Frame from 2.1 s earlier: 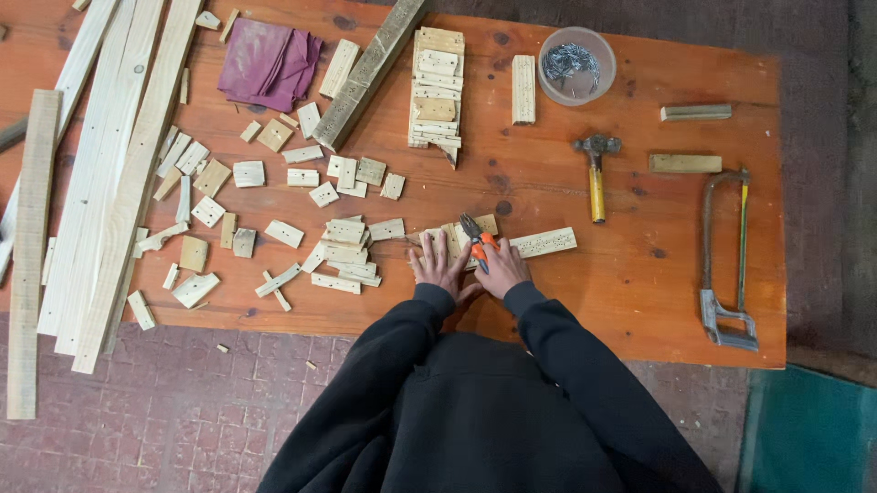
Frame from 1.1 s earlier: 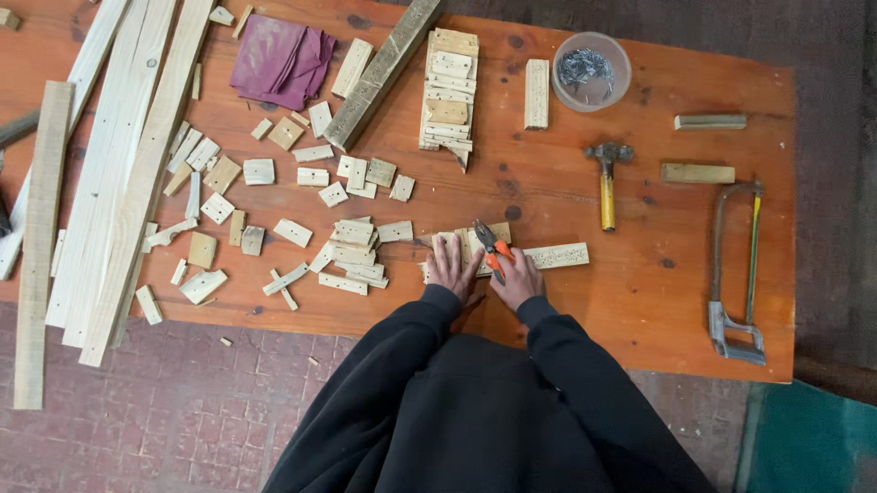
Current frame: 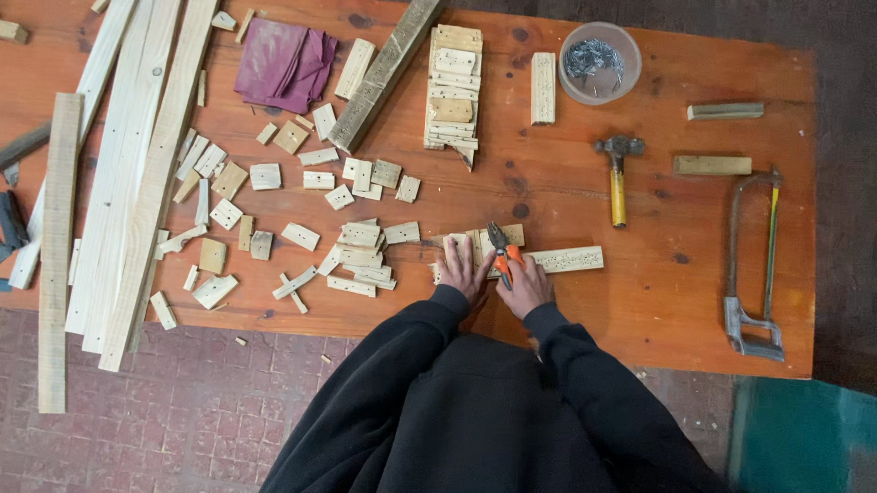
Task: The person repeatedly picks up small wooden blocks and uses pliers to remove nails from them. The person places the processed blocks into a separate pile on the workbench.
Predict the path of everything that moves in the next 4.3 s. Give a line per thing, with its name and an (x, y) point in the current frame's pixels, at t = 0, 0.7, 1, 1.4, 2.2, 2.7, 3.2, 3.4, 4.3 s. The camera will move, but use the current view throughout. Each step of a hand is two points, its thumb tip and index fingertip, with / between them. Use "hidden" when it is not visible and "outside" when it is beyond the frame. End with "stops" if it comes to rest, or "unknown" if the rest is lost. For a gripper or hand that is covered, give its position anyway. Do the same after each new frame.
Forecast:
orange-handled pliers: (503, 253) (506, 252) (507, 222) (512, 245) (556, 229) (602, 186) (597, 196) (599, 200) (521, 279)
small metal nail: hidden hidden hidden hidden (522, 200) (556, 134) (572, 93) hidden hidden
left hand: (488, 297)/(494, 252) (488, 295)/(494, 251) (492, 296)/(488, 257) (485, 237)/(479, 217) (525, 199)/(525, 200) (560, 135)/(556, 138) (570, 94)/(566, 93) (569, 100)/(568, 95) (481, 255)/(483, 245)
right hand: (500, 283)/(509, 267) (505, 278)/(511, 263) (497, 252)/(508, 229) (502, 265)/(509, 249) (556, 235)/(548, 231) (600, 192)/(594, 187) (595, 199)/(590, 191) (595, 205)/(591, 197) (514, 310)/(523, 292)

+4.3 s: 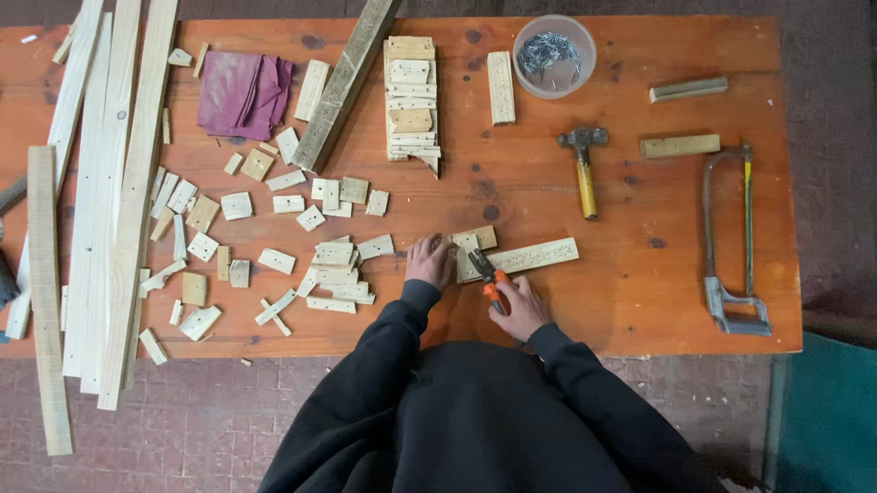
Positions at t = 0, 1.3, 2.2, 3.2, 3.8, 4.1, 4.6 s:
left hand: (452, 259)/(453, 249) (463, 278)/(459, 247) (467, 270)/(459, 252) (457, 274)/(457, 256) (466, 269)/(460, 248) stops

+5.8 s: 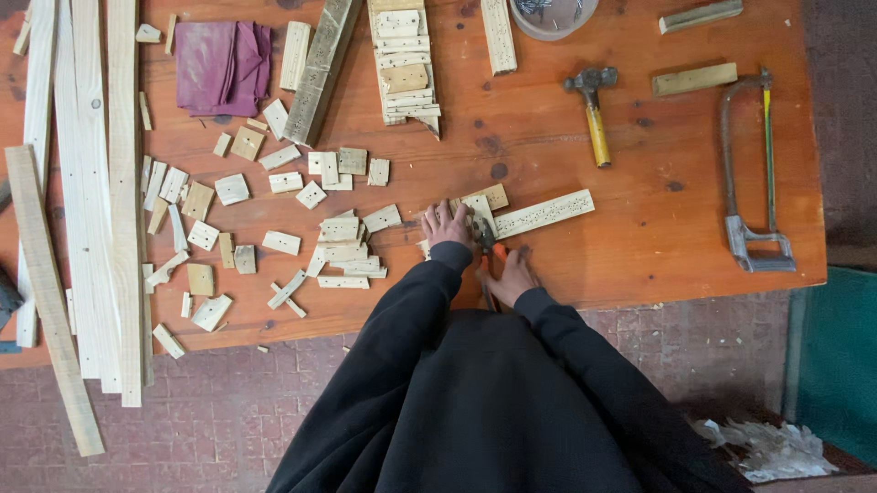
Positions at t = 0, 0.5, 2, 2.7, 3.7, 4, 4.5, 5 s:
orange-handled pliers: (491, 248) (491, 251) (493, 248) (493, 252) (490, 252) (492, 252) (491, 252) (511, 207)
long wooden slat with attached blocks: (521, 220) (520, 221) (520, 220) (520, 223) (520, 222) (521, 223) (521, 224) (544, 214)
left hand: (477, 237)/(467, 218) (477, 236)/(464, 218) (474, 240)/(464, 198) (475, 237)/(467, 200) (475, 237)/(464, 201) (476, 236)/(465, 200) (476, 235)/(463, 202) (479, 225)/(476, 194)
right hand: (488, 266)/(516, 252) (482, 282)/(515, 255) (485, 261)/(514, 259) (483, 261)/(515, 252) (475, 279)/(513, 252) (485, 277)/(515, 252) (484, 276)/(510, 254) (502, 232)/(521, 218)

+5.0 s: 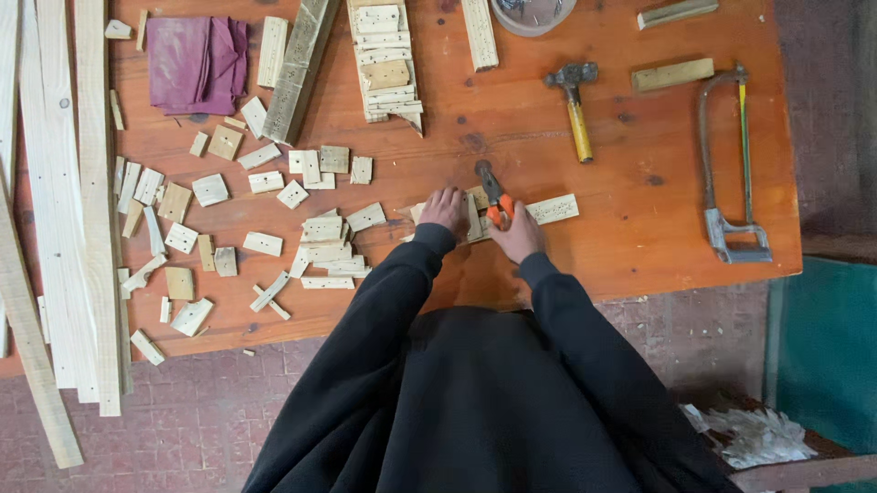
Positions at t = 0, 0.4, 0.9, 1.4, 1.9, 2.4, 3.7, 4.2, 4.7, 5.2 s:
orange-handled pliers: (497, 203) (496, 196) (495, 194) (495, 192) (495, 193) (495, 192) (504, 224) (490, 248) stops
long wooden slat with attached blocks: (529, 214) (529, 214) (529, 214) (529, 214) (529, 214) (529, 214) (521, 212) (508, 216) stops
left hand: (466, 222)/(463, 191) (472, 214)/(458, 191) (473, 219)/(459, 194) (470, 236)/(468, 192) (465, 202)/(462, 191) (465, 200)/(464, 195) (466, 246)/(460, 193) (469, 245)/(457, 191) (469, 244)/(456, 192) (468, 232)/(455, 193)
right hand: (488, 228)/(507, 214) (489, 216)/(509, 201) (488, 217)/(508, 203) (489, 217)/(509, 201) (489, 215)/(510, 199) (488, 215)/(509, 200) (493, 239)/(508, 228) (490, 268)/(500, 259) (482, 278)/(493, 265) (482, 275)/(490, 265)

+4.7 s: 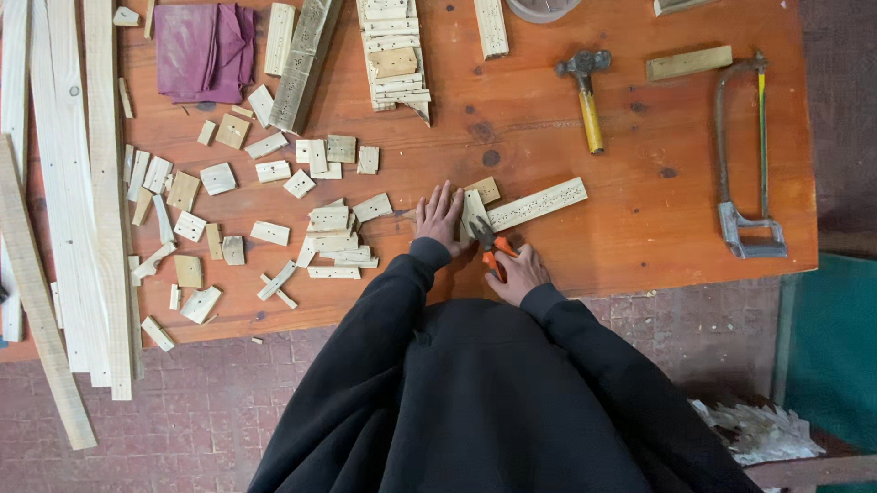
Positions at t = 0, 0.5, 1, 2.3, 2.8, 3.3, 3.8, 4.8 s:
orange-handled pliers: (492, 246) (490, 247) (490, 243) (525, 204) (573, 163) (586, 161) (563, 183) (515, 184)
small pale wooden block: (474, 211) (474, 211) (474, 211) (474, 211) hidden hidden hidden (460, 193)
small metal nail: hidden hidden hidden (502, 176) (513, 128) hidden hidden hidden
left hand: (474, 242)/(462, 189) (474, 229)/(461, 189) (476, 231)/(462, 190) (503, 179)/(500, 174) (513, 131)/(507, 132) (525, 18)/(521, 17) (510, 48)/(506, 48) (444, 181)/(440, 177)
right hand: (487, 276)/(499, 263) (487, 272)/(495, 263) (489, 274)/(509, 244) (518, 228)/(518, 217) (565, 178)/(548, 161) (575, 185)/(564, 165) (553, 205)/(556, 189) (503, 202)/(504, 193)

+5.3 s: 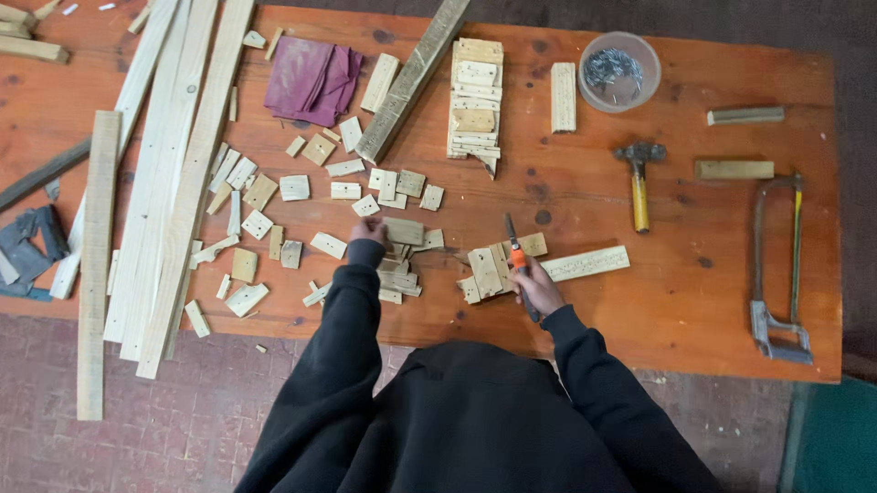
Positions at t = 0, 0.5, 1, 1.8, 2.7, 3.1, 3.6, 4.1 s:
orange-handled pliers: (519, 260) (538, 278) (512, 278) stops
left hand: (388, 225)/(383, 223) (409, 228)/(407, 223) (482, 277)/(464, 248) (495, 280)/(463, 248) (498, 272)/(465, 247) stops
right hand: (510, 273)/(511, 263) (526, 298)/(536, 290) (509, 311)/(517, 289) (514, 311)/(517, 292) (516, 313)/(516, 287) stops

